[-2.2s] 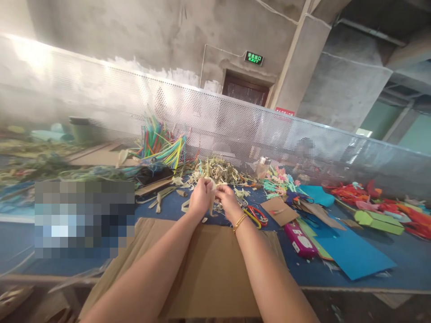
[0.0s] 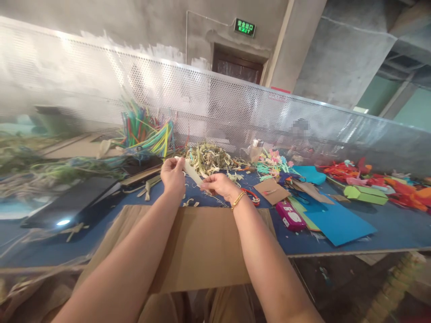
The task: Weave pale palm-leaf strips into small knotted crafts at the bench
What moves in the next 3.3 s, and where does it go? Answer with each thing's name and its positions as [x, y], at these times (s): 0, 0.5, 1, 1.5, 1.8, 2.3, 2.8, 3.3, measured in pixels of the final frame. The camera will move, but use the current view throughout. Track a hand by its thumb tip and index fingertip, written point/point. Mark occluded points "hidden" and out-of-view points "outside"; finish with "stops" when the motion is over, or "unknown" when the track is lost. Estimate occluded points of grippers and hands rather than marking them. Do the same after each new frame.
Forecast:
pale palm-leaf strip: [193, 174] [189, 175] [189, 176] [211, 166] [219, 172] [198, 158] [219, 167] [212, 164]
left hand: [184, 159]/[180, 164] [174, 159]/[173, 164] [167, 160]/[165, 164] [190, 163]/[186, 166] [201, 175]/[201, 171] [190, 170]/[189, 172] [214, 179]/[209, 185] [213, 177]/[207, 179]
right hand: [197, 186]/[202, 186] [201, 186]/[207, 188] [205, 188]/[207, 187] [233, 164]/[234, 169] [243, 165]/[243, 169] [249, 163]/[245, 167] [218, 166]/[217, 169] [209, 171]/[212, 172]

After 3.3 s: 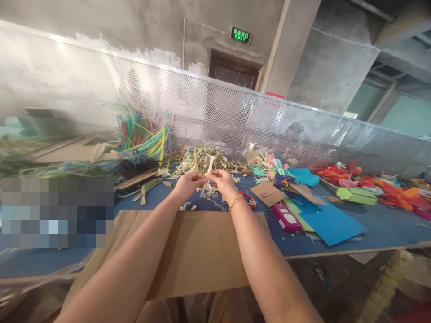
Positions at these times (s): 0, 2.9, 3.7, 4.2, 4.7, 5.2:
pale palm-leaf strip: [209, 168] [198, 171] [206, 179] stops
right hand: [206, 174]/[209, 175] [203, 170]/[207, 166] [205, 180]/[207, 183] stops

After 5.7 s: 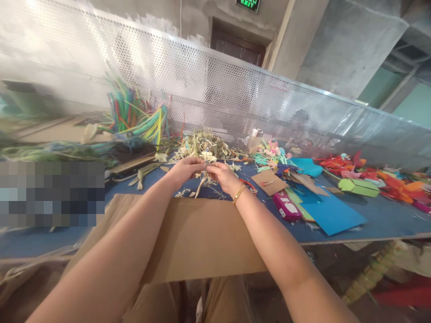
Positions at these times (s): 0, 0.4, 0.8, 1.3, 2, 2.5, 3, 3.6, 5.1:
left hand: [207, 166]/[204, 167] [207, 168]/[202, 173] [206, 167]/[202, 172] [207, 167]/[202, 171] [207, 167]/[202, 168] [208, 168]/[203, 171] [209, 169]/[201, 169] [201, 160]/[196, 172] [204, 163]/[200, 170]
right hand: [206, 169]/[208, 169] [208, 170]/[209, 171] [206, 167]/[207, 170] [207, 167]/[208, 169] [205, 167]/[209, 170] [207, 165]/[212, 168] [210, 162]/[213, 166] stops

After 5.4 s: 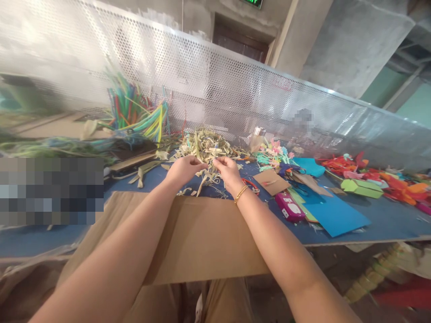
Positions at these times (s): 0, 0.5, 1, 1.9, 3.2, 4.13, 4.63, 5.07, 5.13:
right hand: [213, 160]/[215, 162] [207, 165]/[211, 162] [209, 164]/[212, 162] [207, 167]/[210, 168] [207, 167]/[207, 170] [207, 169]/[208, 172] stops

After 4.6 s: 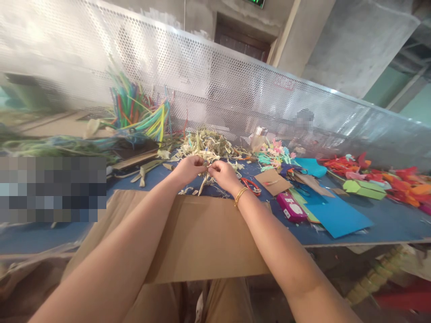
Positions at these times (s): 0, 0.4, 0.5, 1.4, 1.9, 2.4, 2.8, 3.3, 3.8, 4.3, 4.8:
pale palm-leaf strip: [207, 168] [207, 167] [208, 167] [206, 169] [208, 168] [209, 169] [210, 168] [206, 168] [209, 164] [207, 162] [203, 160]
left hand: [207, 170]/[205, 170] [208, 170]/[203, 171] [208, 170]/[203, 170] [206, 176]/[202, 174] [207, 172]/[205, 170] [208, 171]/[204, 171] [211, 168]/[207, 170] [208, 165]/[204, 168] [209, 162]/[205, 162] [209, 161]/[203, 161] [199, 152]/[193, 155]
right hand: [209, 170]/[210, 174] [209, 170]/[210, 173] [209, 170]/[210, 173] [209, 173]/[209, 175] [210, 171]/[210, 174] [210, 172]/[212, 173] [211, 169]/[215, 170] [208, 169]/[210, 167] [212, 159]/[214, 166] [209, 163]/[211, 167] [208, 164]/[209, 168]

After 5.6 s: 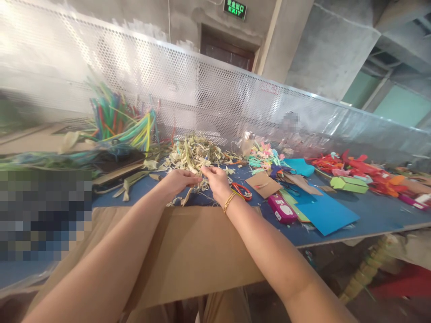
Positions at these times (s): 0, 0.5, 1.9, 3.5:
pale palm-leaf strip: [201, 174] [203, 175] [197, 171] [192, 171]
left hand: [204, 181]/[196, 183] [206, 186]/[198, 188] [200, 171]/[196, 174] unknown
right hand: [201, 167]/[203, 171] [206, 164]/[207, 171] [197, 170]/[200, 171] [198, 177]/[201, 178]

